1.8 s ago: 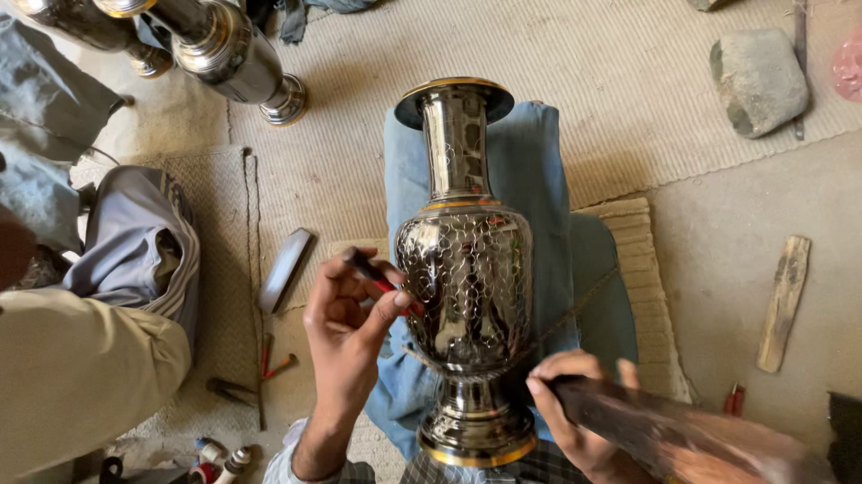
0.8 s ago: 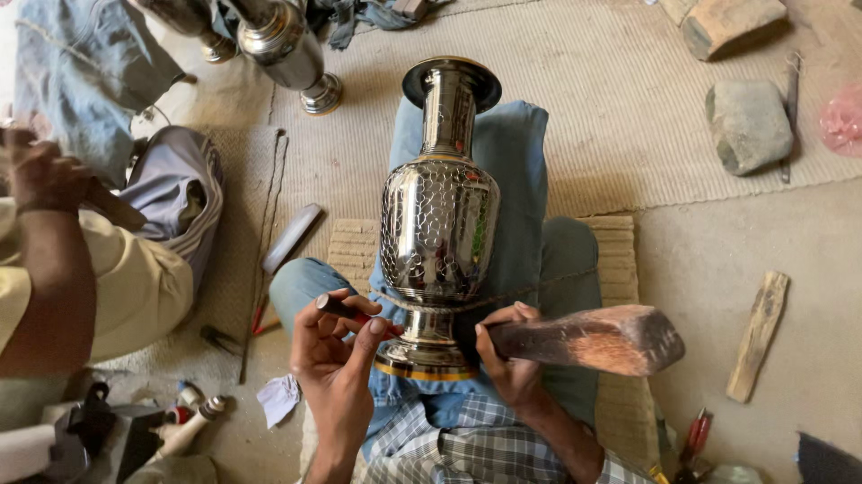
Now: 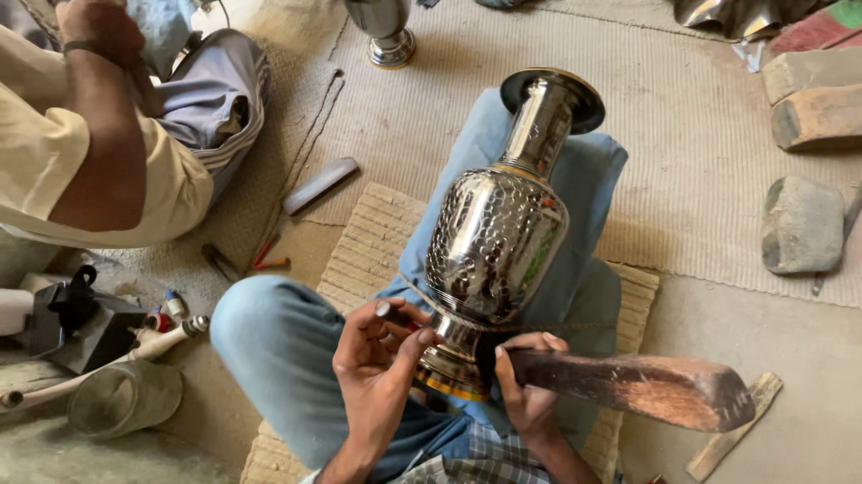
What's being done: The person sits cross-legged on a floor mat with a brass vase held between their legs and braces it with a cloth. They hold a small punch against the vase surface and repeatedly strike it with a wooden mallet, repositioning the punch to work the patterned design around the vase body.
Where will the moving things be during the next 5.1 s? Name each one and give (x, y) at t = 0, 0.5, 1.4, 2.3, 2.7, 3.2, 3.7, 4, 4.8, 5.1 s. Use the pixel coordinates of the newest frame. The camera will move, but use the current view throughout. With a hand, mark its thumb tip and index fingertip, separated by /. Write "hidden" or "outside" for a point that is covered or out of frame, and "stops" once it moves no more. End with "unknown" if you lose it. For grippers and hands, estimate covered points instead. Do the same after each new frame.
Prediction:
dark wooden mallet: (630, 386) (596, 333) (558, 249) (616, 275) (647, 300) (643, 342) (624, 356) (656, 302) (584, 232) (560, 250)
small metal punch with red band: (408, 323) (464, 246) hidden (509, 252) (550, 258) (552, 277) (559, 276) (509, 239) (478, 254) (480, 260)
left hand: (424, 334)/(400, 305) (474, 268)/(459, 229) (458, 282)/(430, 226) (514, 260)/(527, 221) (518, 273)/(578, 235) (525, 287)/(580, 258) (537, 282)/(596, 264) (507, 253)/(521, 211) (480, 264)/(473, 242) (476, 274)/(453, 250)
right hand: (498, 351)/(519, 340) (545, 390)/(573, 380) (643, 317)/(637, 234) (706, 336)/(693, 238) (656, 370)/(694, 285) (630, 392)/(658, 349) (597, 409)/(652, 350) (636, 348)/(709, 294) (699, 298)/(634, 208) (707, 320)/(613, 232)

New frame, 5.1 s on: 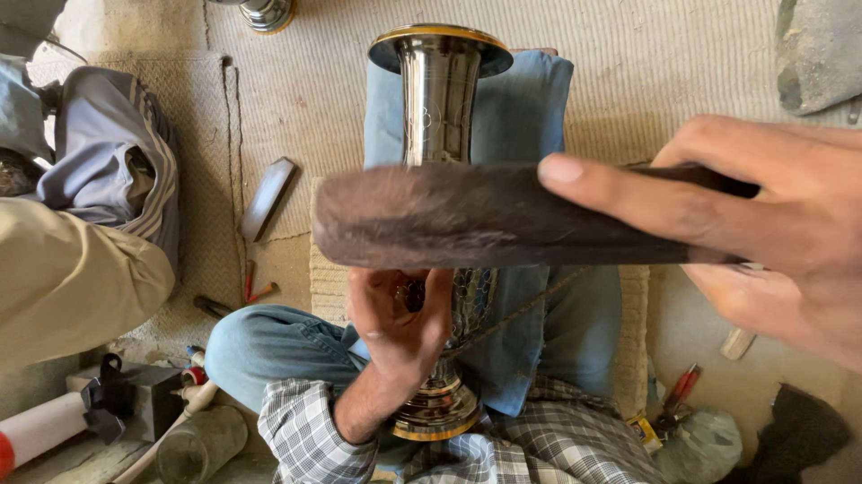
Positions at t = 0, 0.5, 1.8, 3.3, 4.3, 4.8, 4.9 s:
dark wooden mallet: (519, 215) (574, 209) (727, 131) (569, 227) (590, 233) (656, 251) (610, 267)
small metal punch with red band: (443, 245) (452, 247) (457, 237) (435, 250) (487, 249) (509, 258) (517, 261)
left hand: (444, 258)/(408, 250) (457, 248)/(447, 226) (460, 249)/(460, 211) (448, 254)/(419, 212) (477, 268)/(502, 215) (485, 271)/(533, 230) (495, 278)/(545, 232)
right hand: (704, 242)/(568, 186) (706, 251)/(614, 166) (654, 243)/(670, 161) (706, 263)/(609, 209) (658, 288)/(635, 212) (627, 319)/(660, 254) (631, 323)/(654, 266)

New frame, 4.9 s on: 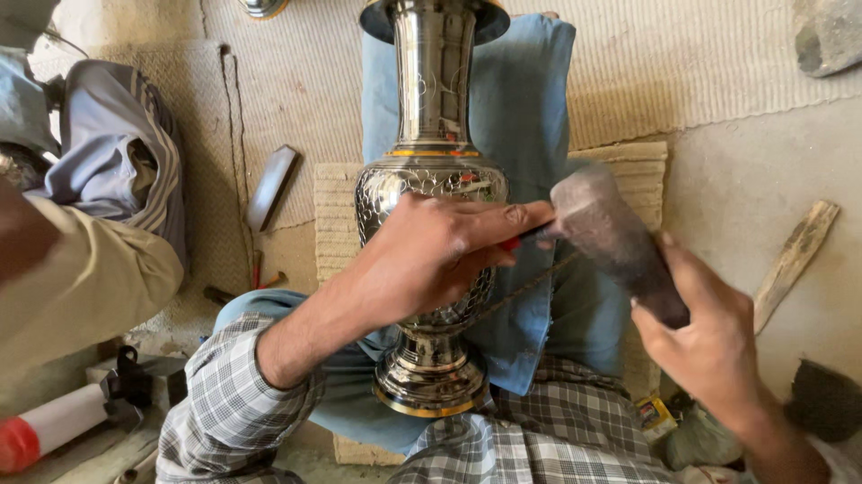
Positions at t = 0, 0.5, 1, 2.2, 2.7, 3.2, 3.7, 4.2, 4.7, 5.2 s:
dark wooden mallet: (620, 245) (657, 299) (634, 239) (582, 177) (626, 223) (683, 277) (615, 299) (769, 221) (626, 150) (558, 186)
small metal punch with red band: (523, 238) (537, 272) (479, 216) (450, 229) (506, 230) (538, 271) (535, 281) (508, 226) (462, 224) (450, 238)
left hand: (500, 257)/(550, 205) (512, 290)/(578, 262) (478, 235)/(485, 183) (458, 235)/(443, 206) (470, 256)/(524, 199) (516, 288)/(576, 264) (510, 293)/(571, 276) (482, 242)/(526, 200) (468, 230)/(469, 183) (458, 241)/(440, 202)
right hand: (642, 301)/(665, 241) (603, 335)/(637, 309) (642, 284)/(687, 229) (713, 236)/(631, 144) (685, 280)/(675, 197) (610, 326)/(661, 285) (609, 334)/(652, 298) (669, 281)/(790, 201) (672, 249)/(691, 132) (694, 211)/(586, 134)

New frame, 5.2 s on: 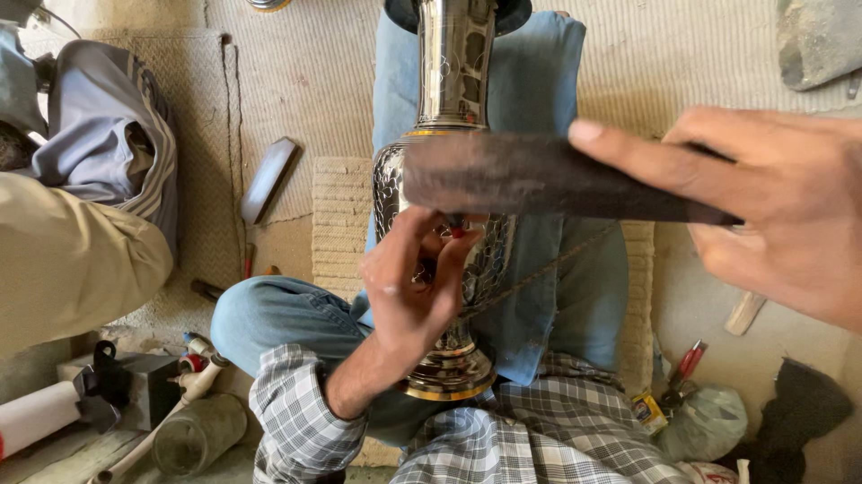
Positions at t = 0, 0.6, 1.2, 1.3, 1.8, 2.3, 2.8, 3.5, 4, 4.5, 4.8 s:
dark wooden mallet: (566, 177) (641, 193) (754, 250) (641, 266) (670, 325) (648, 255) (655, 179) (561, 176) (631, 206) (711, 260) (637, 296)
small metal punch with red band: (457, 227) (498, 220) (534, 248) (535, 252) (541, 286) (508, 217) (504, 214) (443, 235) (499, 231) (540, 256) (545, 270)
left hand: (464, 232)/(449, 191) (493, 234)/(510, 184) (502, 262)/(560, 222) (508, 266)/(563, 234) (516, 298)/(582, 282) (485, 231)/(527, 185) (488, 229)/(520, 175) (463, 242)/(434, 211) (477, 246)/(509, 191) (512, 269)/(569, 237) (516, 287)/(574, 258)
right hand: (695, 205)/(597, 124) (705, 256)/(693, 158) (657, 311)/(728, 254) (645, 312)/(663, 269) (608, 329)/(649, 319) (646, 294)/(695, 246) (667, 255)/(703, 157) (740, 209)/(617, 138) (724, 264)/(676, 162) (640, 317)/(692, 267) (626, 337)/(674, 299)

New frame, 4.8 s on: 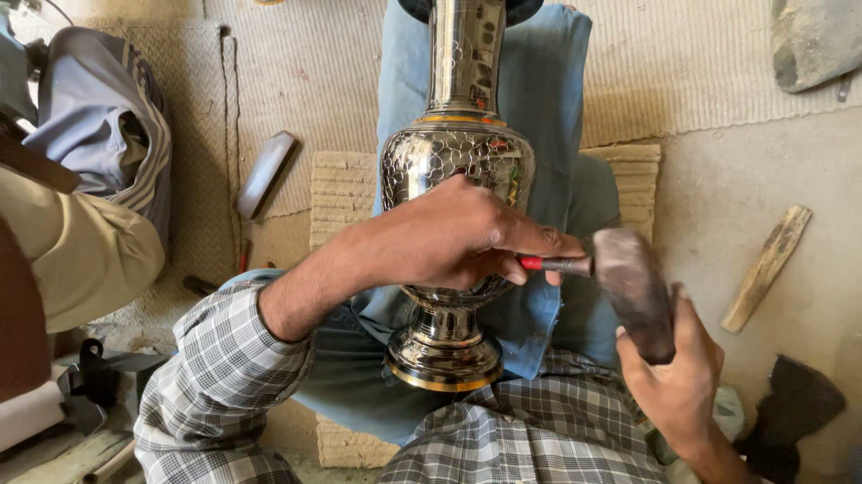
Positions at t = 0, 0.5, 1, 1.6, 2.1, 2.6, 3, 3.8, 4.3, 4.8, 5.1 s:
dark wooden mallet: (636, 293) (624, 298) (776, 237) (595, 167) (562, 151) (627, 203) (631, 225) (632, 312) (681, 299) (595, 231) (575, 183)
small metal punch with red band: (550, 263) (543, 284) (513, 223) (471, 218) (439, 234) (482, 239) (506, 240) (546, 300) (506, 230) (472, 251) (456, 248)
left hand: (520, 281)/(579, 251) (516, 282)/(591, 284) (499, 247)/(531, 189) (471, 233)/(473, 189) (459, 244)/(431, 216) (480, 248)/(490, 202) (493, 257)/(525, 211) (515, 307)/(586, 294) (503, 247)/(526, 208) (476, 253)/(491, 225) (466, 255)/(467, 233)
right hand: (625, 334)/(673, 296) (614, 336)/(662, 309) (676, 282)/(764, 226) (707, 223)/(654, 122) (726, 199)/(622, 118) (728, 230)/(701, 143) (720, 279)/(682, 191) (639, 334)/(682, 312) (649, 307)/(717, 288) (715, 285)/(655, 206) (714, 237)/(639, 149)

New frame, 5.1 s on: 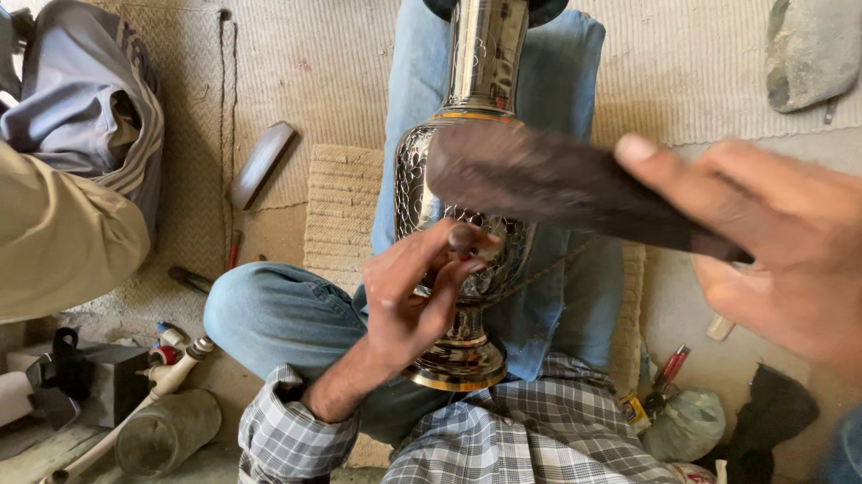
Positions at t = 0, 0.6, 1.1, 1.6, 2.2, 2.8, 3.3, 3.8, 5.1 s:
dark wooden mallet: (579, 188) (541, 239) (656, 242) hidden hidden (612, 255) (719, 322) (663, 309) (707, 257)
small metal punch with red band: (461, 247) (259, 328) (140, 376) hidden hidden (262, 261) (414, 220) (542, 271) (454, 221)
left hand: (470, 255)/(473, 232) (441, 268)/(414, 242) (148, 353)/(102, 371) (356, 382)/(341, 379) (388, 396)/(379, 392) (271, 248)/(245, 237) (418, 231)/(420, 188) (511, 281)/(566, 279) (466, 229)/(457, 191)
right hand: (711, 247)/(647, 157) (700, 258)/(569, 209) (627, 264)/(679, 212) (581, 297)/(619, 260) (583, 292)/(614, 257) (594, 281)/(621, 250) (632, 297)/(717, 268) (587, 324)/(599, 331) (627, 291)/(692, 261)

